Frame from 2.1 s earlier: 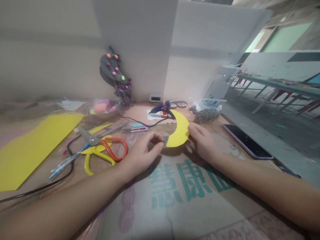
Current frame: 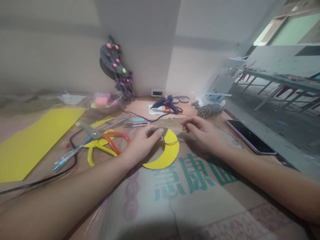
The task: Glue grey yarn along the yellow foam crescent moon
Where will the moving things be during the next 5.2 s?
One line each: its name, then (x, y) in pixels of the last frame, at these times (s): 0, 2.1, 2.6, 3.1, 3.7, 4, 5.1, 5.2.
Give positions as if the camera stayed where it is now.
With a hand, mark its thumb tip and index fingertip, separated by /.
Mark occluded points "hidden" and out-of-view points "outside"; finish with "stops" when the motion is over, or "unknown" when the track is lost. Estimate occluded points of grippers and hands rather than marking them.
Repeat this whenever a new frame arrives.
blue hot glue gun: (166, 103) (166, 103) (166, 103) (166, 103) (166, 103) (174, 99) (198, 133) (197, 133)

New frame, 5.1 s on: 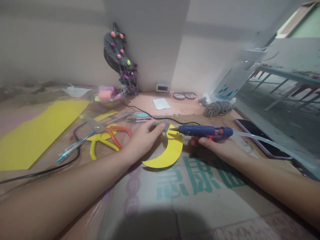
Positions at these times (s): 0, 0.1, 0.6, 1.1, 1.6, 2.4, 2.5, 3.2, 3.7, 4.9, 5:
right hand: (194, 139)/(194, 141) (194, 139)/(195, 141) (192, 142)/(194, 143) (191, 142)/(193, 142) (192, 141)/(195, 141) (193, 140)/(194, 140) (192, 139)/(191, 139) (193, 138)/(193, 137) (195, 135)/(194, 137) (196, 132)/(200, 139) (196, 133)/(199, 139)

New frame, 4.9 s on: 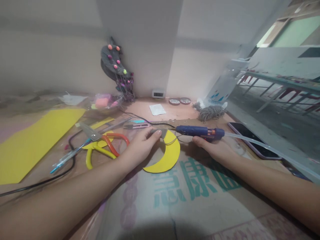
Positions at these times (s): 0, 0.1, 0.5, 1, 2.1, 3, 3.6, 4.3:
blue hot glue gun: (199, 132) (200, 133) (204, 124) (199, 129) (199, 130) (209, 115) (173, 100) (168, 105)
grey yarn strand: (173, 141) (173, 142) (173, 140) (172, 142) (172, 143) (173, 145) (174, 150) (174, 149)
right hand: (191, 137)/(195, 143) (191, 138)/(195, 143) (197, 128)/(194, 140) (192, 134)/(194, 145) (193, 135)/(195, 143) (203, 120)/(200, 130) (170, 105)/(172, 105) (179, 128)/(174, 121)

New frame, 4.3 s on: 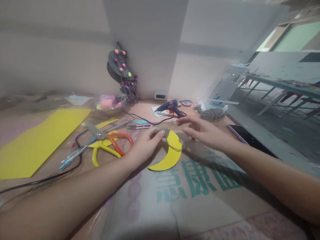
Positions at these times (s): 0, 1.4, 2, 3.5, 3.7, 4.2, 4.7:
yellow foam crescent moon: (173, 155) (173, 161) (174, 169) (175, 161) (174, 158) (173, 156) (170, 156)
grey yarn strand: (176, 149) (176, 138) (178, 139) (178, 132) (178, 131) (177, 134) (177, 135)
left hand: (166, 131)/(163, 139) (167, 135)/(164, 142) (172, 141)/(167, 148) (169, 133)/(164, 143) stops
right hand: (181, 129)/(177, 123) (183, 134)/(182, 137) (182, 134)/(181, 137) (187, 129)/(182, 129) (185, 132)/(183, 137) (179, 142)/(180, 148) (178, 144)/(182, 152)

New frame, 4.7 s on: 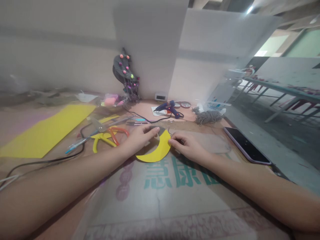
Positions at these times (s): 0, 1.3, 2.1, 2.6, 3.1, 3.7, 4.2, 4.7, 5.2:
yellow foam crescent moon: (162, 151) (163, 162) (162, 162) (163, 160) (163, 158) (163, 159) (164, 159) stops
small metal thread snips: (138, 123) (138, 123) (139, 121) (177, 126) (176, 135) (173, 136) (174, 136) (174, 136) (177, 134)
grey yarn strand: (169, 132) (167, 136) (169, 137) (172, 136) (167, 137) stops
left hand: (160, 129)/(157, 136) (164, 138)/(163, 144) (164, 138)/(164, 144) (164, 137)/(166, 142) (163, 136)/(163, 140) (164, 137)/(164, 140) (164, 138)/(163, 142) (165, 138)/(166, 140) (164, 137)/(164, 139)
right hand: (169, 140)/(173, 148) (171, 125)/(170, 126) (137, 119)/(138, 120) (177, 129)/(174, 124) (179, 138)/(176, 134) (175, 140)/(173, 135) (176, 141)/(173, 135) (177, 141)/(173, 135) (180, 139)/(173, 131)

